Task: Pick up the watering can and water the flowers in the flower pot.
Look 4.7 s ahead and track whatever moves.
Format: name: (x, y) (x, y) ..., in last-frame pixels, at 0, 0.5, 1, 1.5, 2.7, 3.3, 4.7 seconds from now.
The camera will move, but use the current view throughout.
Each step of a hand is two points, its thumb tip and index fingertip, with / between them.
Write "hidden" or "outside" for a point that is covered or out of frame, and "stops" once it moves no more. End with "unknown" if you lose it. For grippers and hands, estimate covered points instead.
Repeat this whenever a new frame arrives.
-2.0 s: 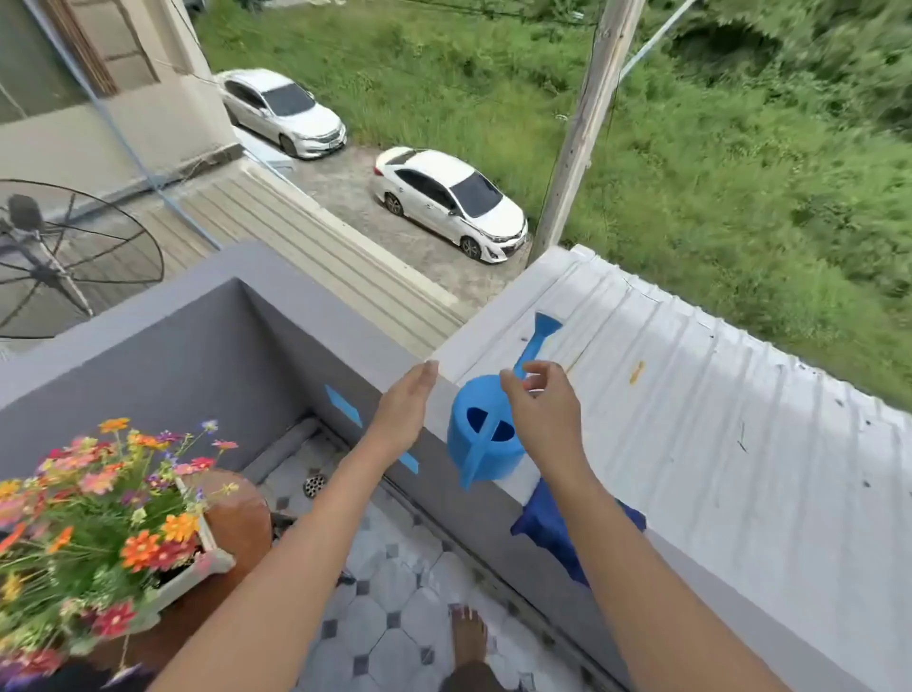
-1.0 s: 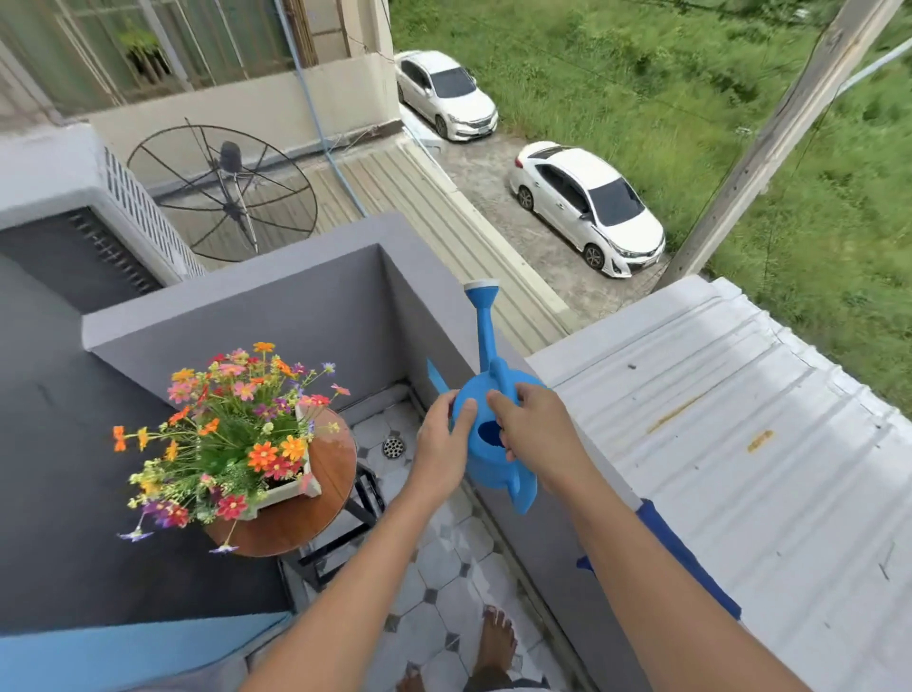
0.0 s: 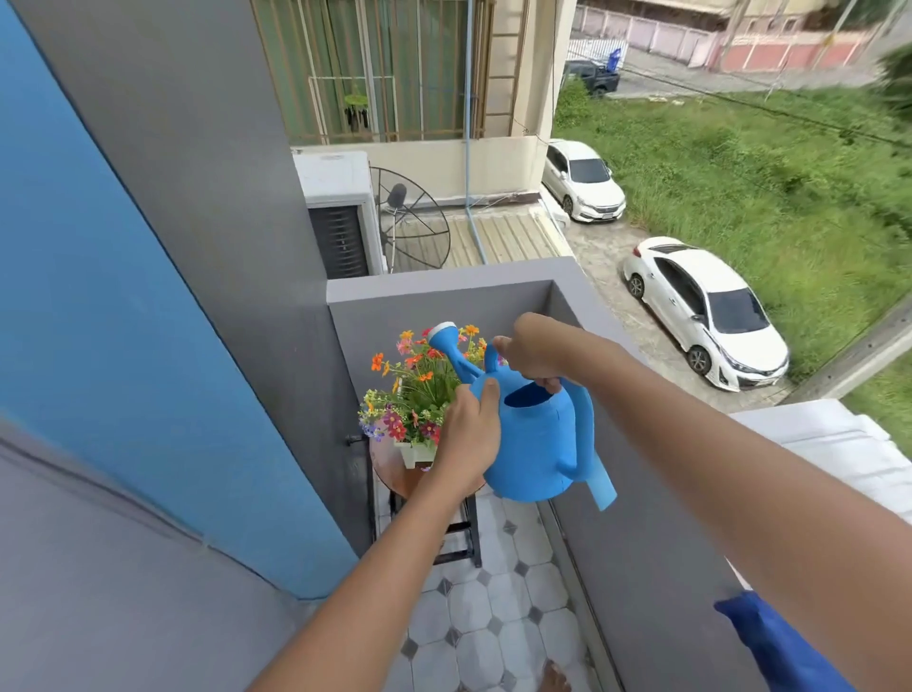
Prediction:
blue watering can: (527, 428) (528, 421) (569, 432) (549, 445) (608, 504) (608, 469) (620, 435)
left hand: (493, 378)/(493, 403) (494, 368)/(493, 397) (539, 375)/(538, 401) (520, 383)/(516, 416) (567, 443)/(549, 465) (572, 402)/(553, 427) (617, 392)/(597, 393)
right hand: (512, 348)/(515, 354) (503, 338)/(516, 354) (554, 342)/(554, 356) (528, 354)/(525, 372) (555, 400)/(583, 435) (564, 365)/(592, 403) (644, 368)/(639, 401)

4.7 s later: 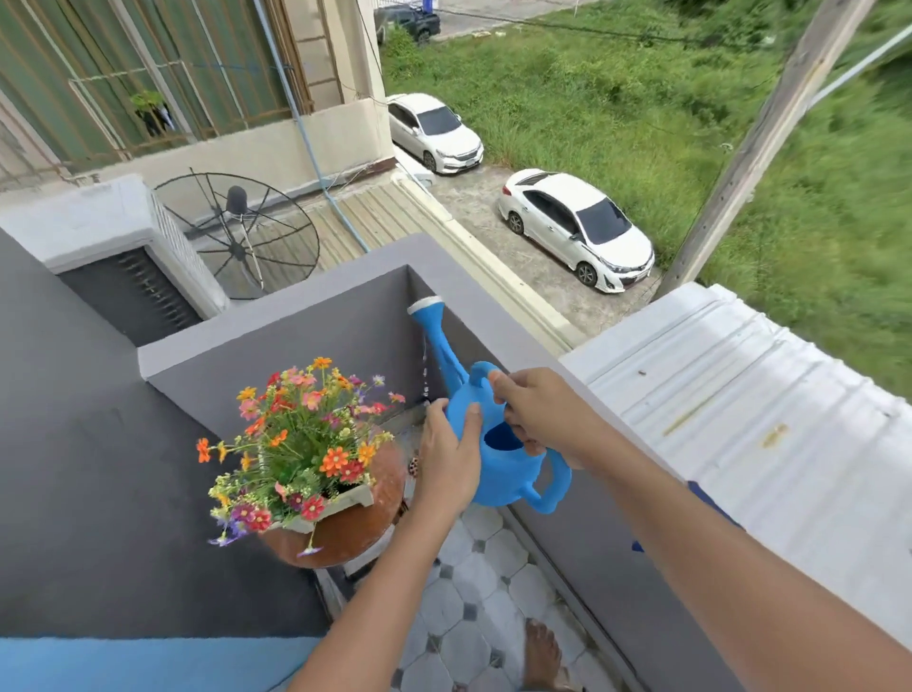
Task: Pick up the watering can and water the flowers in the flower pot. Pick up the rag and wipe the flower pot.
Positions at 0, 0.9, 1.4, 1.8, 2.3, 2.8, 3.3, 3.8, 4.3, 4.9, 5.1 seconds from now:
blue watering can: (494, 445) (639, 397) (627, 405) (626, 412) stops
dark blue rag: (704, 502) (704, 502) (704, 502) (704, 502) (742, 551) (616, 535) (454, 507) (431, 463) (398, 425) (353, 357) (367, 306)
white flower pot with colorful flowers: (302, 457) (302, 457) (302, 457) (302, 457) (302, 457) (302, 457) (313, 448) (305, 473) (283, 435) (266, 326) (266, 318)
left hand: (477, 403)/(463, 404) (627, 359)/(630, 378) (622, 366)/(617, 367) (789, 385)/(782, 385) (720, 534)/(708, 512) (598, 515)/(619, 502) (395, 492)/(406, 488) (370, 494)/(380, 483) (326, 458)/(338, 454) (301, 374)/(312, 380) (312, 364)/(325, 371)
right hand: (493, 372)/(500, 408) (653, 370)/(637, 374) (663, 386)/(643, 390) (762, 484)/(753, 479) (742, 573)/(764, 530) (605, 545)/(607, 545) (465, 481)/(462, 505) (429, 464)/(437, 471) (401, 412)/(396, 418) (335, 385)/(341, 395) (349, 331)/(354, 332)

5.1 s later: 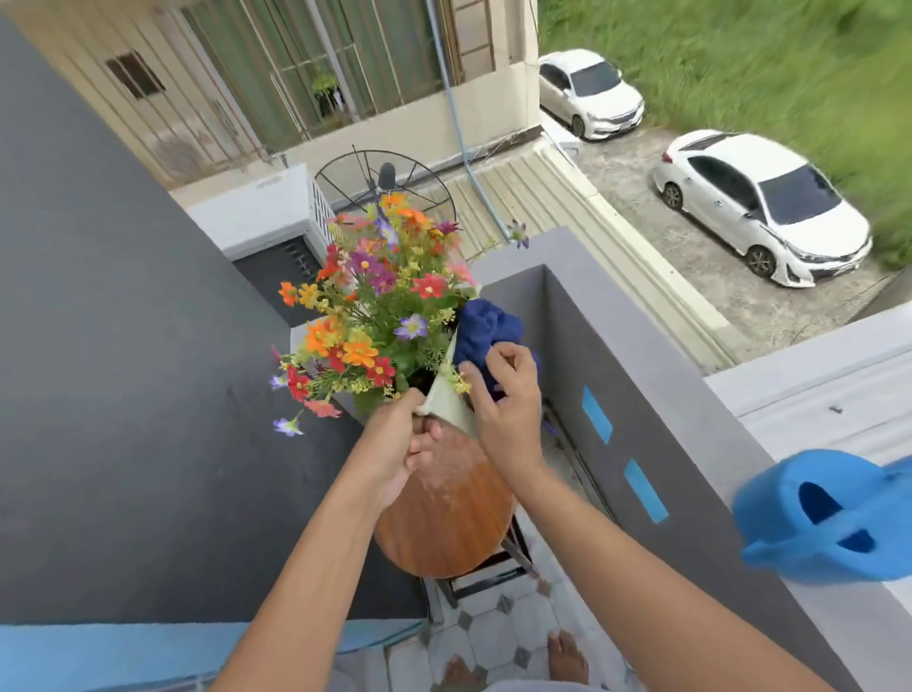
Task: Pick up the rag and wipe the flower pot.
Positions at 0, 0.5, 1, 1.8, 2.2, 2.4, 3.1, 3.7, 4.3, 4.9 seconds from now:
dark blue rag: (487, 338) (494, 315) (470, 350) (498, 301) (477, 368) (503, 314) (516, 342) (515, 386) (469, 388) (471, 380)
white flower pot with colorful flowers: (388, 321) (386, 294) (383, 291) (377, 289) (387, 283) (387, 282) (395, 280) (413, 288) (421, 264) (402, 281)
left hand: (422, 398)/(435, 409) (417, 375)/(426, 384) (410, 370)/(422, 379) (420, 365)/(432, 372) (413, 366)/(425, 369) (420, 375)/(430, 376) (370, 379)/(369, 391) (360, 366)/(367, 392) (441, 325)/(433, 360) (410, 356)/(412, 371)
right hand: (465, 368)/(470, 369) (471, 347)/(472, 354) (450, 376)/(449, 373) (474, 333)/(473, 332) (459, 397)/(459, 398) (497, 327)/(500, 338) (513, 253)/(528, 301) (490, 308)/(510, 326) (474, 319)/(506, 339) (501, 299)/(487, 309)

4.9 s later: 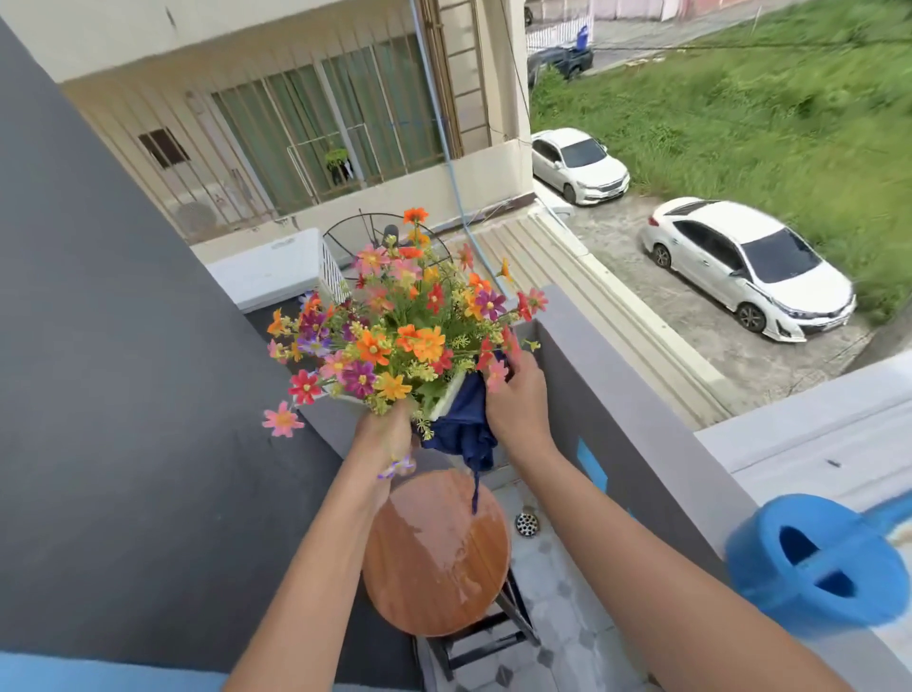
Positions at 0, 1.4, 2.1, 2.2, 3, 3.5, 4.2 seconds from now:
dark blue rag: (463, 425) (486, 391) (492, 390) (478, 389) (500, 365) (509, 417) (440, 428)
white flower pot with colorful flowers: (402, 335) (390, 346) (407, 351) (399, 350) (374, 326) (399, 347) (381, 319)
left hand: (408, 403)/(409, 418) (401, 410)/(413, 412) (416, 422)/(431, 431) (413, 416)/(426, 421) (354, 407)/(367, 417) (343, 386)/(338, 404) (431, 360)/(443, 390)
right hand: (491, 352)/(478, 361) (484, 389)/(490, 379) (508, 332)/(512, 321) (486, 338)/(484, 324) (483, 313)/(490, 333) (466, 359)/(489, 359) (440, 365)/(458, 365)

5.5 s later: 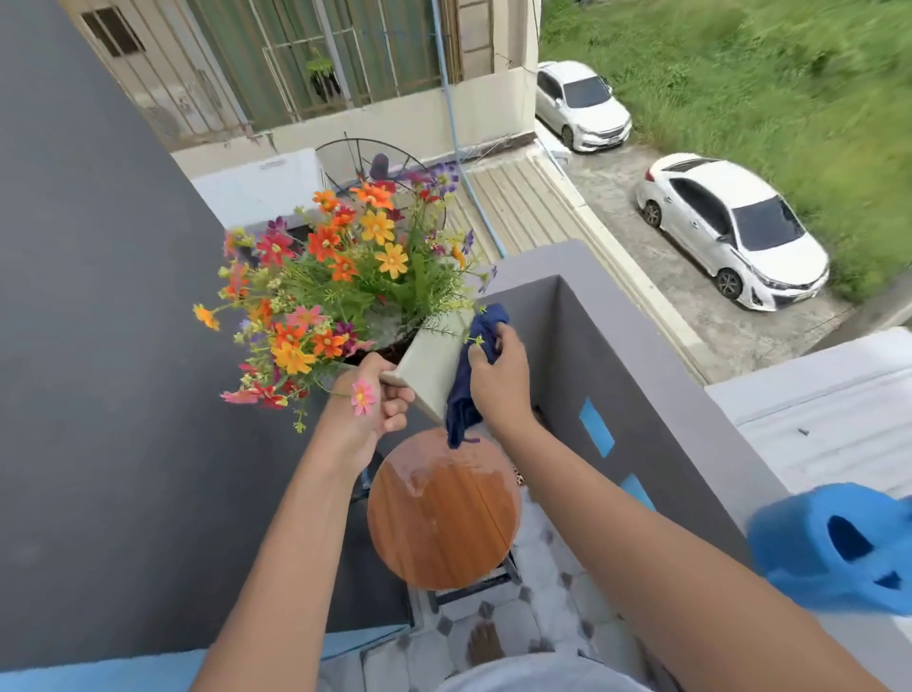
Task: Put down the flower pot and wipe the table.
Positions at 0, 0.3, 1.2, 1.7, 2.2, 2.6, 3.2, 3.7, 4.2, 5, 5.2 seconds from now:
dark blue rag: (473, 368) (455, 446) (444, 458) (424, 524) (416, 436) (396, 488) (440, 536) (445, 556) (499, 500) (439, 514) (425, 525)
white flower pot with colorful flowers: (359, 293) (356, 313) (331, 365) (330, 370) (333, 373) (328, 379) (339, 388) (343, 384) (344, 379) (326, 383) (326, 384)
left hand: (390, 368)/(397, 379) (378, 375)/(386, 380) (346, 401)/(357, 405) (347, 404)/(358, 408) (343, 401)/(354, 406) (346, 411)/(357, 415) (363, 424)/(375, 427) (367, 422)/(379, 425) (366, 416)/(378, 419) (350, 416)/(361, 421) (348, 415)/(361, 420)
right hand: (476, 347)/(490, 323) (453, 428)/(459, 405) (451, 481)/(445, 465) (437, 551)/(424, 536) (421, 459)/(417, 446) (416, 502)/(408, 493) (458, 558)/(446, 543) (459, 589)/(444, 567) (507, 533)/(497, 511) (450, 543)/(437, 529) (447, 546)/(429, 535)

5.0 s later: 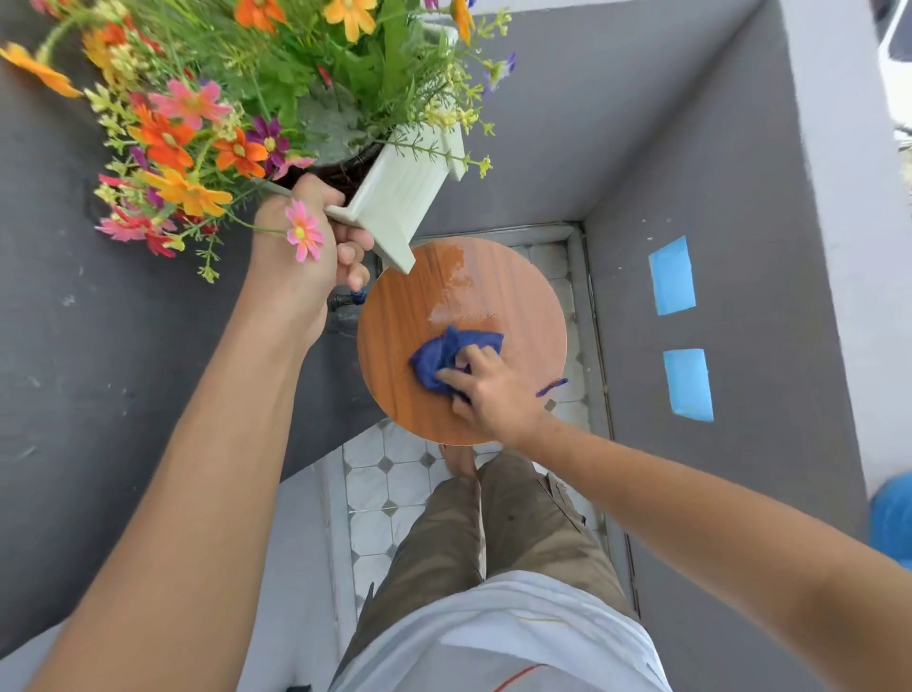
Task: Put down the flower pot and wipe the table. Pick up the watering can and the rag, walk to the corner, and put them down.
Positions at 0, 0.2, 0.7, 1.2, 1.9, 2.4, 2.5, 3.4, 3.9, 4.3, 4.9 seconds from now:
blue watering can: (893, 517) (893, 517) (893, 517) (893, 517) (893, 517) (893, 517) (893, 517) (894, 446) (847, 434) (696, 398) (541, 369)
dark blue rag: (452, 357) (431, 365) (363, 382) (473, 308) (547, 355) (595, 419) (622, 426) outside outside outside (630, 423)
white flower pot with colorful flowers: (292, 114) (292, 118) (297, 119) (316, 157) (398, 289) (422, 298) (434, 298) stops
left hand: (335, 201)/(356, 218) (330, 199)/(355, 215) (334, 200)/(357, 216) (353, 257)/(363, 269) (471, 374)/(485, 377) (531, 380)/(546, 393) (550, 364)/(568, 395) outside outside outside (591, 395)/(577, 398)
right hand: (461, 395)/(446, 373) (456, 395)/(435, 378) (386, 416)/(369, 404) (471, 348)/(463, 325) (542, 372)/(549, 347) (613, 407)/(628, 385) (645, 412)/(658, 385) outside outside outside (645, 409)/(643, 399)

